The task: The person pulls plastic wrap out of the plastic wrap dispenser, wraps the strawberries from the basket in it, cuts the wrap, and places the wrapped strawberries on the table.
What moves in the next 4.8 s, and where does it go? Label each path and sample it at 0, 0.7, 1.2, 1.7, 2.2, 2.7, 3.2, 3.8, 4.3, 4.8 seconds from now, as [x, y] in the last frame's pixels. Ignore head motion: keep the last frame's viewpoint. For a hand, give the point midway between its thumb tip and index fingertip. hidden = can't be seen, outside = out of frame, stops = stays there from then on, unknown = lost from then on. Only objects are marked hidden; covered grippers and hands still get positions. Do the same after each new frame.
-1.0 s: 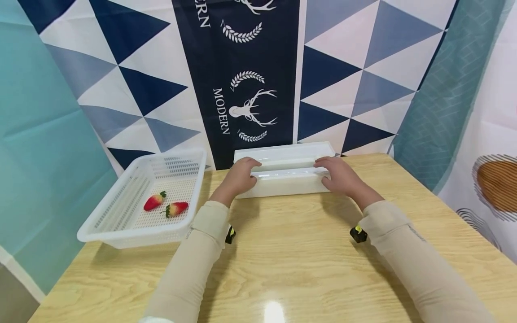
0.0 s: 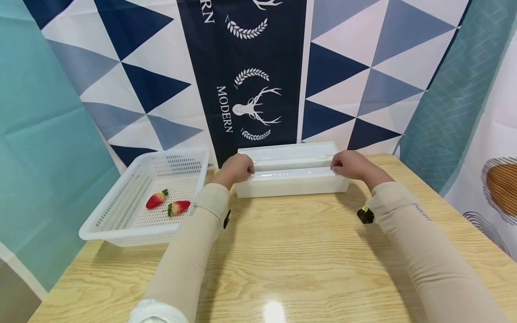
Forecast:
clear plastic wrap: [292, 171] [292, 171] [291, 169] [292, 166] [292, 164] [292, 164] [293, 162] [292, 159] [292, 156] [291, 154]
left hand: [259, 172] [261, 173] [260, 168] [257, 166] [258, 165] [260, 162] [260, 164] [258, 157] [257, 151] [256, 145]
right hand: [341, 169] [339, 168] [339, 162] [342, 162] [341, 158] [342, 156] [341, 155] [344, 149] [346, 143] [347, 137]

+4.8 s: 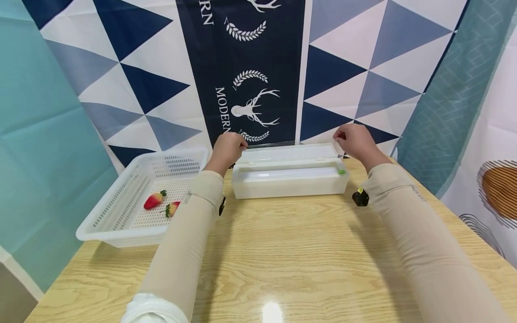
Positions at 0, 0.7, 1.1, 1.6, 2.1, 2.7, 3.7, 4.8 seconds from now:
clear plastic wrap: [289, 155] [289, 151] [290, 149] [290, 146] [290, 143] [290, 138] [289, 131] [290, 123]
left hand: [254, 146] [253, 140] [252, 135] [251, 129] [249, 123] [248, 115] [245, 101] [243, 85]
right hand: [345, 139] [346, 132] [347, 128] [350, 121] [352, 114] [355, 104] [363, 89] [369, 71]

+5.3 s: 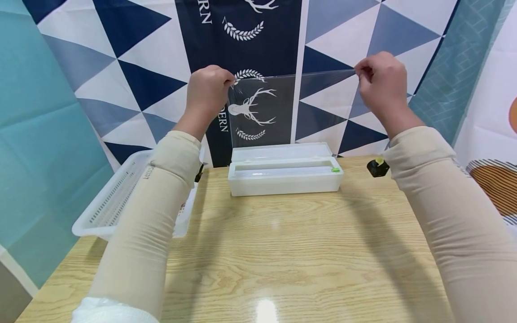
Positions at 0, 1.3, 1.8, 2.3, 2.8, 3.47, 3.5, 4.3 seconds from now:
clear plastic wrap: [288, 118] [294, 176] [297, 212] [294, 224] [294, 225] [292, 225] stops
left hand: [238, 79] [234, 180] [252, 248] [253, 273] [247, 277] [246, 287] [246, 287] [206, 195]
right hand: [367, 67] [389, 190] [381, 246] [368, 266] [366, 276] [363, 271] [363, 270] [355, 268]

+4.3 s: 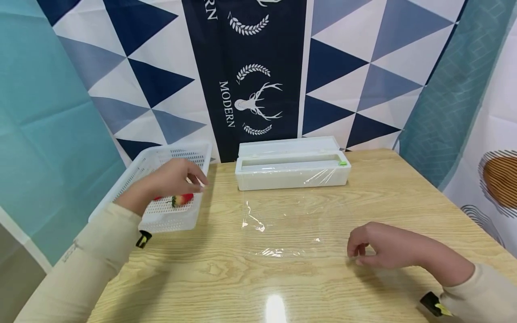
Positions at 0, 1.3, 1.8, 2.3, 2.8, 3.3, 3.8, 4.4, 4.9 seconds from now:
red strawberry: [183, 199] hidden hidden [180, 187] [175, 176] [183, 163] [218, 170] [272, 204] [289, 221]
right hand: [362, 261] [359, 261] [352, 260] [352, 257] [353, 254] [356, 247] [356, 247] [352, 243] [344, 239]

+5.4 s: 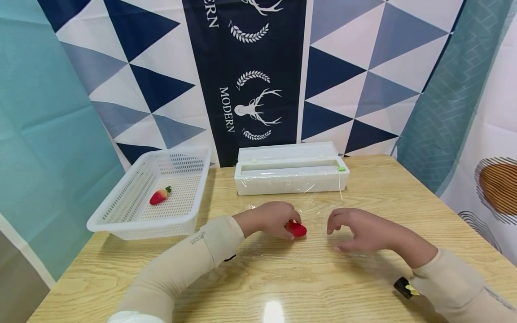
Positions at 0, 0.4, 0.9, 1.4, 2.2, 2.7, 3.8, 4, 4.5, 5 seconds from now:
left hand: [304, 231] [306, 230] [307, 231] [281, 243] [252, 253] [254, 238] [260, 227] [257, 228] [252, 229] [285, 234]
right hand: [340, 242] [333, 239] [329, 243] [357, 255] [369, 249] [365, 231] [357, 225] [356, 230] [369, 229] [329, 231]

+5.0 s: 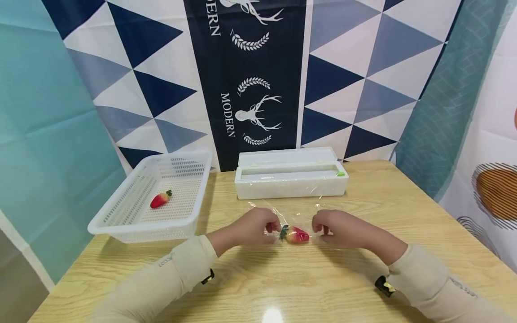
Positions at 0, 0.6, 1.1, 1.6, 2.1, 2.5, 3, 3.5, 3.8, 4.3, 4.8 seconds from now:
clear plastic wrap: [295, 219] [295, 215] [294, 212] [294, 210] [294, 209] [293, 207] [293, 204] [293, 199] stops
red strawberry: [296, 236] [296, 234] [296, 229] [295, 225] [295, 223] [296, 220] [293, 213] [294, 205] [293, 202] stops
left hand: [284, 237] [294, 234] [297, 228] [296, 218] [298, 218] [295, 223] [296, 212] [297, 207] [294, 202] [285, 199] [266, 199]
right hand: [328, 235] [313, 235] [311, 226] [310, 220] [309, 221] [309, 223] [308, 213] [306, 204] [307, 200] [323, 196] [343, 198]

